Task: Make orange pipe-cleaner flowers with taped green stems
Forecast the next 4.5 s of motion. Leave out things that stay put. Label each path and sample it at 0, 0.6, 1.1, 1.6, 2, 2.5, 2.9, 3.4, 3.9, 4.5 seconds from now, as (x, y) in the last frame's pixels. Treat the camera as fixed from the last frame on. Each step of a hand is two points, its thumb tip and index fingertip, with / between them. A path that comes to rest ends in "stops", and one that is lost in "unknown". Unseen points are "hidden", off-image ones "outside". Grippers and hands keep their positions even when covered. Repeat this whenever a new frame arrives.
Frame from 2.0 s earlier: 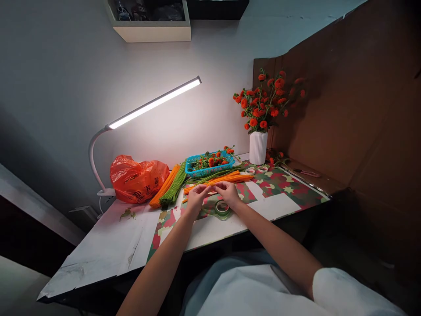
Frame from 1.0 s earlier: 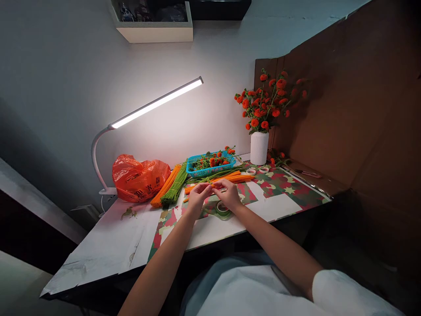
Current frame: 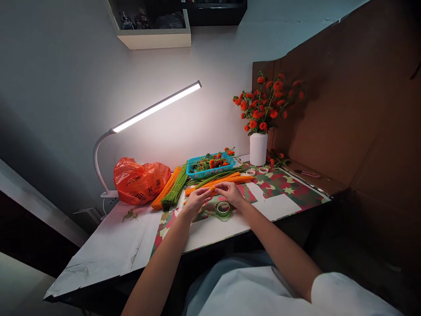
orange pipe-cleaner flower with green stem: (213, 190) (213, 188) (211, 189) (212, 188) (212, 186) (212, 189) (204, 194) (211, 198) (216, 201) (217, 201)
green floral tape roll: (223, 210) (223, 210) (223, 210) (223, 210) (223, 210) (223, 210) (214, 206) (228, 197) (225, 203) (224, 202)
left hand: (211, 191)/(211, 190) (211, 187)/(210, 187) (213, 188)/(211, 189) (211, 188)/(210, 191) (209, 185)/(208, 185) (212, 189)/(210, 192) (207, 199)/(207, 195) (213, 197)/(210, 195) (216, 203)/(216, 198) (217, 198)/(217, 200)
right hand: (214, 190)/(213, 189) (214, 190)/(210, 186) (213, 192)/(206, 187) (211, 192)/(209, 188) (211, 190)/(214, 185) (213, 189)/(214, 188) (206, 214)/(211, 210) (224, 198)/(226, 202) (218, 198)/(220, 201) (219, 196)/(221, 200)

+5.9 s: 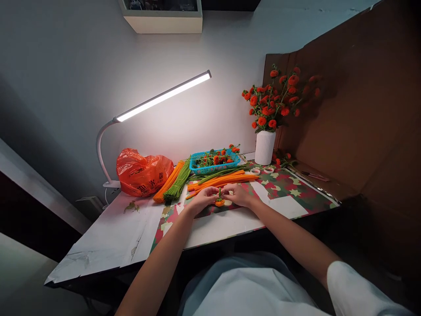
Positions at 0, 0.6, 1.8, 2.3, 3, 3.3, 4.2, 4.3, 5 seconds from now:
orange pipe-cleaner flower with green stem: (220, 201) (218, 197) (218, 193) (217, 194) (219, 194) (218, 190) (216, 193) (217, 191) (220, 189)
left hand: (221, 196)/(220, 193) (221, 193)/(214, 191) (220, 190)/(219, 191) (220, 192)/(219, 193) (222, 195)/(220, 191) (223, 194)/(218, 188) (219, 185)/(218, 191) (218, 185)/(218, 190) (221, 187)/(219, 186)
right hand: (219, 196)/(219, 198) (221, 192)/(220, 195) (220, 190)/(221, 191) (218, 192)/(222, 195) (220, 193)/(224, 196) (221, 190)/(224, 192) (220, 191)/(223, 194) (221, 190)/(223, 193) (222, 187)/(227, 192)

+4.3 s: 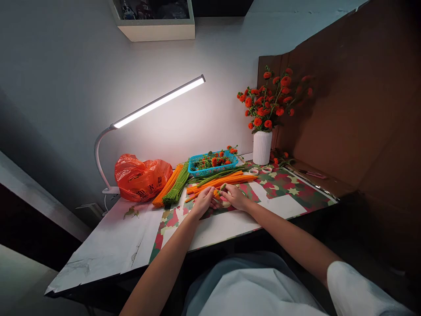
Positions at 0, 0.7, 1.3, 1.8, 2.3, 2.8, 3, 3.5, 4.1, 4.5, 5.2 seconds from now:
orange pipe-cleaner flower with green stem: (216, 193) (219, 191) (219, 192) (216, 192) (217, 194) (220, 191) (219, 192) (219, 193) (216, 195) (217, 194) (215, 204)
left hand: (217, 187)/(218, 192) (220, 189)/(218, 188) (219, 187)/(218, 189) (216, 186)/(219, 189) (217, 187)/(219, 195) (220, 190)/(220, 196) (219, 188)/(222, 195) (218, 188)/(218, 190) (217, 187)/(219, 192) (221, 192)/(219, 191) (221, 196)/(219, 199)

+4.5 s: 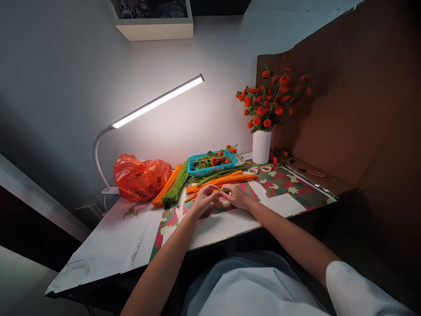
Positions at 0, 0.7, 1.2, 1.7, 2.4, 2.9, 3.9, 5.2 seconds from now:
orange pipe-cleaner flower with green stem: (216, 193) (215, 203) (213, 200) (214, 197) (216, 200) (216, 201) (215, 200) (216, 195)
left hand: (221, 192)/(219, 190) (221, 195)/(218, 198) (218, 194)/(218, 196) (223, 198)/(222, 197) (220, 192)/(220, 198) (220, 195)/(219, 199) (219, 195)/(220, 199) (222, 193)/(222, 193)

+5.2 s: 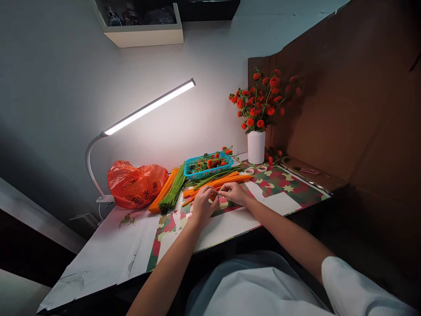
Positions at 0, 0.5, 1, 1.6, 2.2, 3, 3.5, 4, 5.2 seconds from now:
orange pipe-cleaner flower with green stem: (213, 197) (217, 208) (215, 205) (218, 204) (216, 206) (212, 210) (212, 208) (212, 207) (212, 213)
left hand: (219, 196)/(219, 195) (220, 201)/(221, 206) (221, 198)/(219, 203) (222, 197)/(220, 199) (223, 199)/(222, 203) (221, 201)/(219, 206) (222, 199)/(219, 203) (221, 200)/(221, 204) (217, 201)/(214, 205)
right hand: (217, 193)/(220, 195) (219, 198)/(219, 200) (218, 196)/(218, 198) (218, 193)/(221, 196) (219, 194)/(220, 197) (218, 197)/(220, 201) (218, 196)/(220, 199) (219, 195)/(221, 199) (219, 200)/(220, 205)

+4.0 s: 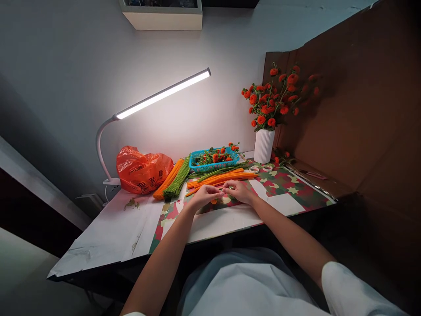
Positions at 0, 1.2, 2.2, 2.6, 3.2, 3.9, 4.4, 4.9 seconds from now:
orange pipe-cleaner flower with green stem: (214, 200) (213, 206) (209, 187) (215, 187) (219, 185) (220, 180) (220, 183) (222, 185)
left hand: (224, 195)/(223, 198) (219, 196)/(216, 199) (214, 176)/(214, 179) (216, 179)/(216, 181) (213, 181)/(214, 179) (214, 177)/(213, 179) (216, 180)/(217, 182) (225, 187)/(225, 181)
right hand: (222, 190)/(223, 193) (221, 195)/(222, 200) (221, 188)/(218, 187) (220, 188)/(217, 188) (219, 190)/(218, 181) (221, 186)/(223, 179) (224, 182)/(223, 182) (225, 180)/(222, 185)

